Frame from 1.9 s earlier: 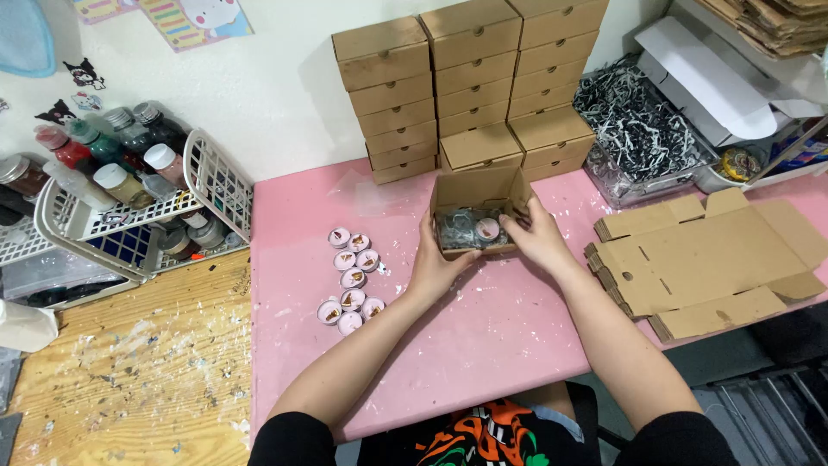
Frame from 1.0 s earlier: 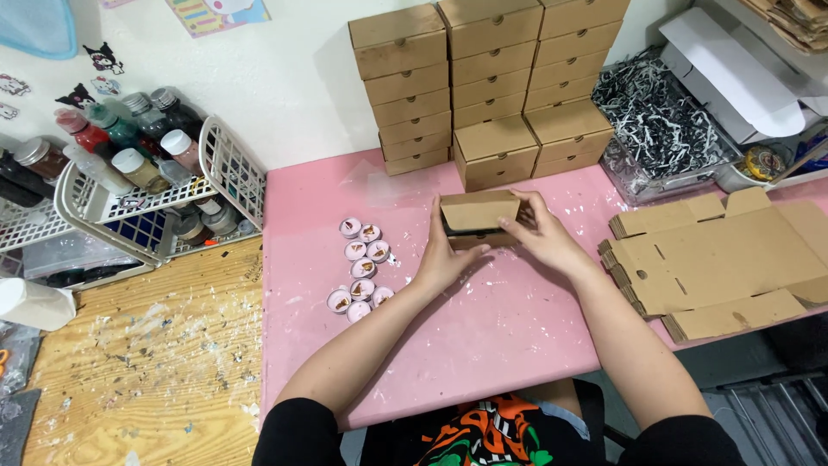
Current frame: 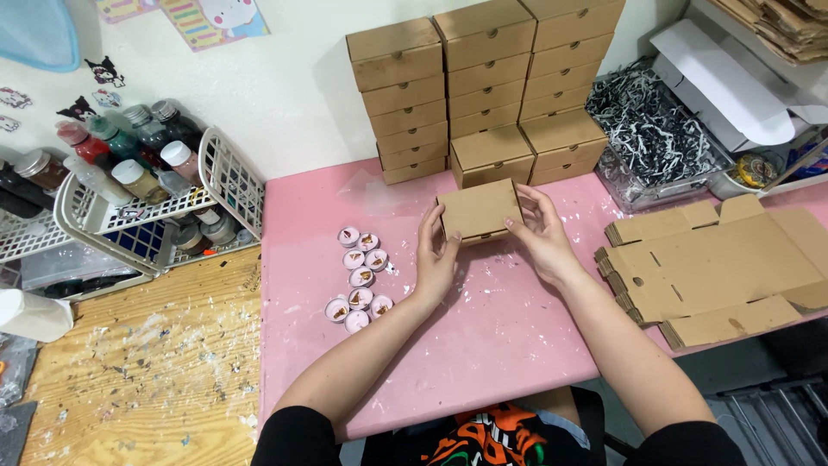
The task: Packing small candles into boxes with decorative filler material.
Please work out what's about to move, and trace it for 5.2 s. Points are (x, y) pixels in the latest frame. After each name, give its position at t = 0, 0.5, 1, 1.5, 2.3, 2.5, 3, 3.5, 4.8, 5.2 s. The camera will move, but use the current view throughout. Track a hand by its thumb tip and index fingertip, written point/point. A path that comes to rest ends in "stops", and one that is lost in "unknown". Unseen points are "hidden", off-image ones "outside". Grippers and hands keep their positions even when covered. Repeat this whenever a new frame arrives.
small brown cardboard box: (480, 212) (488, 203) (581, 138) (577, 116) stops
foldable brown cardboard box: (718, 265) (718, 265) (718, 265) (718, 265) (718, 265) (718, 265) (720, 252) (610, 214) (471, 198) (498, 203)
left hand: (457, 235)/(441, 206) (465, 233)/(444, 202) (546, 184)/(525, 145) (549, 142)/(544, 119) (572, 165)/(577, 132) (590, 242)/(593, 230) (611, 278)/(615, 265) (599, 235)/(608, 194) (402, 224)/(399, 190) (454, 231)/(432, 185)
right hand: (508, 222)/(518, 187) (522, 210)/(526, 191) (633, 140)/(634, 119) (614, 114)/(623, 103) (636, 112)/(646, 98) (614, 243)/(651, 233) (656, 206)/(654, 209) (635, 196)/(632, 202) (545, 220)/(530, 186) (560, 231)/(574, 175)

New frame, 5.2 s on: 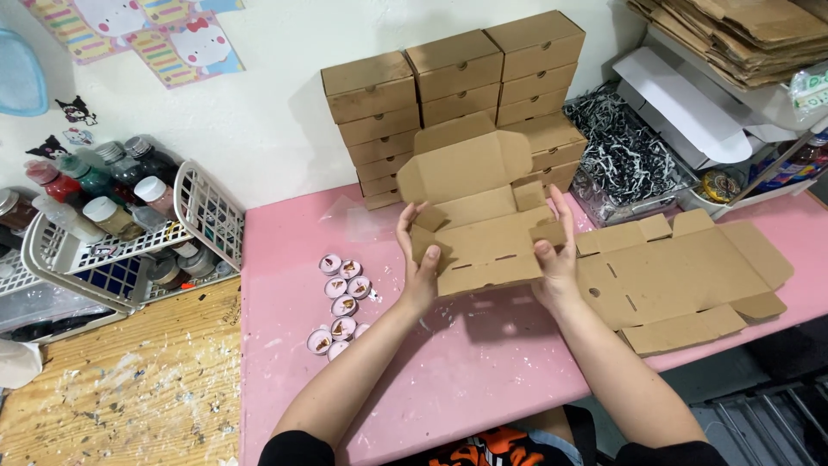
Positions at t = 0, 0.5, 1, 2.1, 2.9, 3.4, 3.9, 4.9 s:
foldable brown cardboard box: (481, 220) (478, 232) (474, 217) (495, 227) (484, 254) (486, 257) (499, 243) (499, 243)
left hand: (438, 250)/(415, 205) (426, 286)/(427, 198) (457, 258)/(430, 215) (460, 261)/(452, 237) (450, 236)/(460, 239) (456, 239)/(450, 229) (456, 239)/(424, 216) (610, 168)/(620, 150)
right hand: (542, 247)/(553, 191) (511, 252)/(517, 203) (504, 260)/(524, 201) (533, 222)/(525, 200) (510, 227)/(502, 225) (506, 234)/(505, 226) (541, 223)/(588, 188) (641, 162)/(646, 132)

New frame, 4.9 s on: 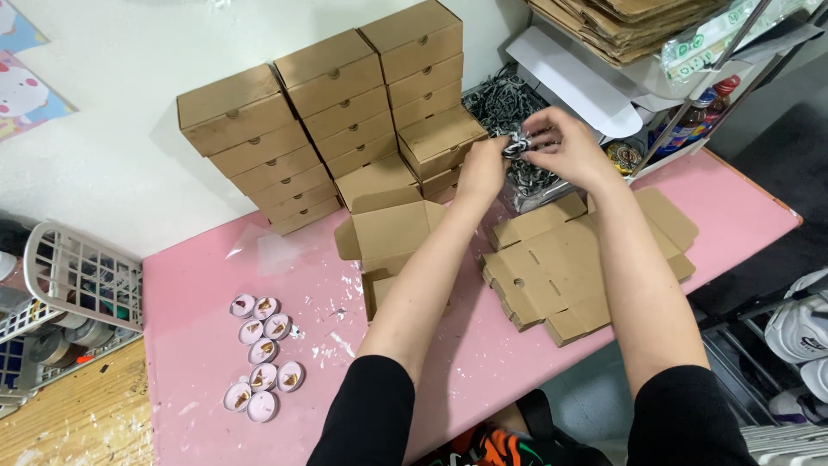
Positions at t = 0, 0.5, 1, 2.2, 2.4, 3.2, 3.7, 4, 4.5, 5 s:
foldable brown cardboard box: (393, 252) (393, 252) (393, 252) (393, 252) (393, 252) (393, 252) (393, 252) (415, 287) (412, 287) (408, 290)
clump of black and white shredded paper: (516, 144) (499, 143) (456, 158) (386, 278) (387, 285) (421, 302) (425, 315) (430, 315) (425, 313) (410, 311)
left hand: (507, 162)/(512, 142) (510, 148)/(506, 142) (461, 160)/(460, 157) (391, 286)/(395, 277) (392, 288)/(395, 282) (408, 329)/(406, 304) (421, 343)/(409, 327) (427, 362)/(421, 336) (430, 344)/(423, 326) (405, 323)/(384, 326)
right hand: (527, 156)/(526, 125) (535, 165)/(533, 154) (502, 181)/(502, 124) (461, 191)/(436, 142) (457, 196)/(435, 139) (448, 300)/(434, 280) (436, 314)/(427, 296) (443, 265)/(450, 243) (428, 261)/(425, 240) (423, 266)/(422, 248)

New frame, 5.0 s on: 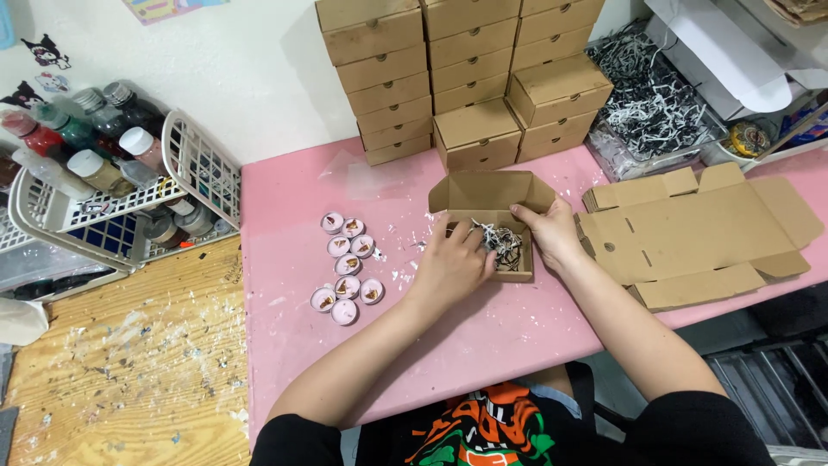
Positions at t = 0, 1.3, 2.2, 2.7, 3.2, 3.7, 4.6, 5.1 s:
foldable brown cardboard box: (493, 229) (489, 232) (500, 208) (502, 205) (500, 202) (496, 204) (509, 196) (504, 196)
clump of black and white shredded paper: (499, 245) (494, 251) (492, 229) (468, 227) (470, 227) (458, 231) (467, 217) (462, 222)
small clear plastic bag: hidden hidden hidden hidden hidden hidden (422, 179) (423, 203)
left hand: (494, 255)/(470, 254) (477, 252)/(473, 245) (474, 253)/(478, 231) (425, 220)/(432, 211) (375, 229)/(373, 213) (392, 211)/(384, 184) (422, 182)/(417, 182) (417, 195)/(419, 195)
right hand: (513, 208)/(514, 190) (508, 209)/(509, 192) (530, 195)/(581, 154) (474, 255)/(479, 226) (474, 264)/(479, 236) (467, 263)/(473, 225) (469, 252)/(472, 230) (466, 247)/(468, 221)

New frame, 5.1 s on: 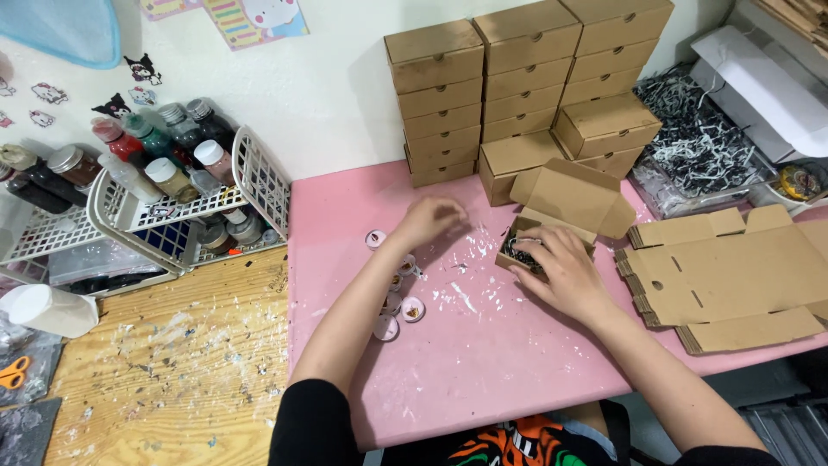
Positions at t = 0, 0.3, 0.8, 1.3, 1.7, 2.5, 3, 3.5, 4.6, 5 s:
foldable brown cardboard box: (558, 225) (585, 247) stops
clump of black and white shredded paper: (523, 247) (583, 271) stops
small clear plastic bag: (468, 227) (473, 253) (467, 245) (463, 244) (494, 239) (499, 238) (490, 256) (489, 261) (451, 222) (475, 256)
pink tealight candle: (411, 309) (411, 309) (411, 309) (411, 309) (411, 309) (411, 309) (411, 309) (411, 309) (426, 304) (478, 210)
left hand: (463, 218)/(465, 219) (478, 246)/(484, 243) (436, 160)/(420, 145) (426, 158)/(405, 139) (446, 178)/(439, 156) (488, 228)/(488, 225) (491, 244)/(499, 211) (485, 240)/(478, 232) (443, 215)/(445, 209) (462, 245)/(467, 238)
right hand: (515, 272)/(520, 247) (491, 262)/(491, 254) (485, 267)/(487, 263) (482, 268)/(481, 262) (522, 234)/(518, 231) (513, 251)/(516, 222) (510, 257)/(511, 250) (509, 265)/(508, 220) (430, 323)/(425, 293) (488, 227)/(477, 188)

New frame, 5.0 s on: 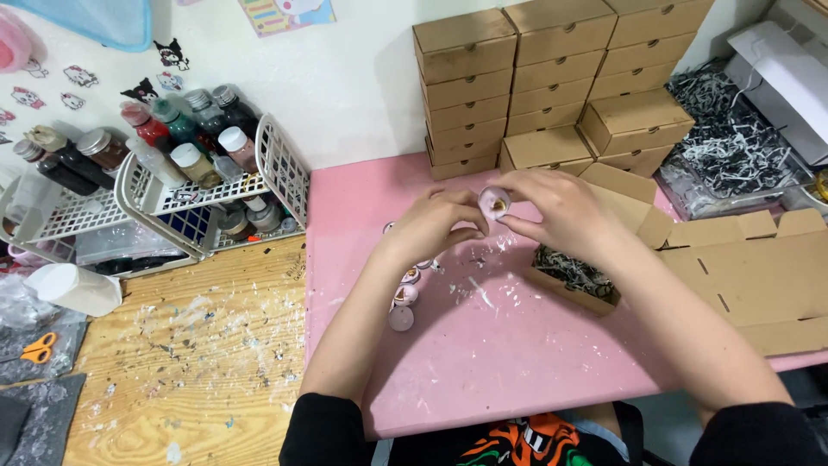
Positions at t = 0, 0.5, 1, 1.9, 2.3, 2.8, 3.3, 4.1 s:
foldable brown cardboard box: (589, 259) (589, 259) (589, 259) (601, 250) (613, 247) (609, 255) (611, 249) (561, 208)
clump of black and white shredded paper: (573, 272) (573, 272) (573, 272) (573, 272) (573, 272) (611, 265) (628, 260) (558, 207)
small clear plastic bag: (489, 249) (492, 256) (531, 229) (570, 259) (581, 261) (587, 274) (591, 275) (546, 216)
pink tealight candle: (494, 202) (487, 250) (540, 231) (586, 273) (595, 271) (597, 282) (607, 282) (556, 223)
closed brown cardboard box: (546, 150) (546, 150) (546, 150) (546, 150) (546, 150) (546, 150) (514, 160) (477, 174)
left hand: (477, 237)/(481, 230) (487, 242)/(489, 233) (517, 208)/(512, 175) (556, 298)/(538, 233) (560, 294)/(558, 254) (559, 305)/(553, 231) (570, 314)/(554, 239) (535, 243)/(504, 191)
right hand: (503, 219)/(494, 180) (514, 230)/(492, 205) (563, 225)/(552, 221) (588, 264)/(590, 242) (596, 264)/(600, 250) (640, 266)/(640, 263) (654, 257)/(641, 242) (587, 218)/(594, 186)

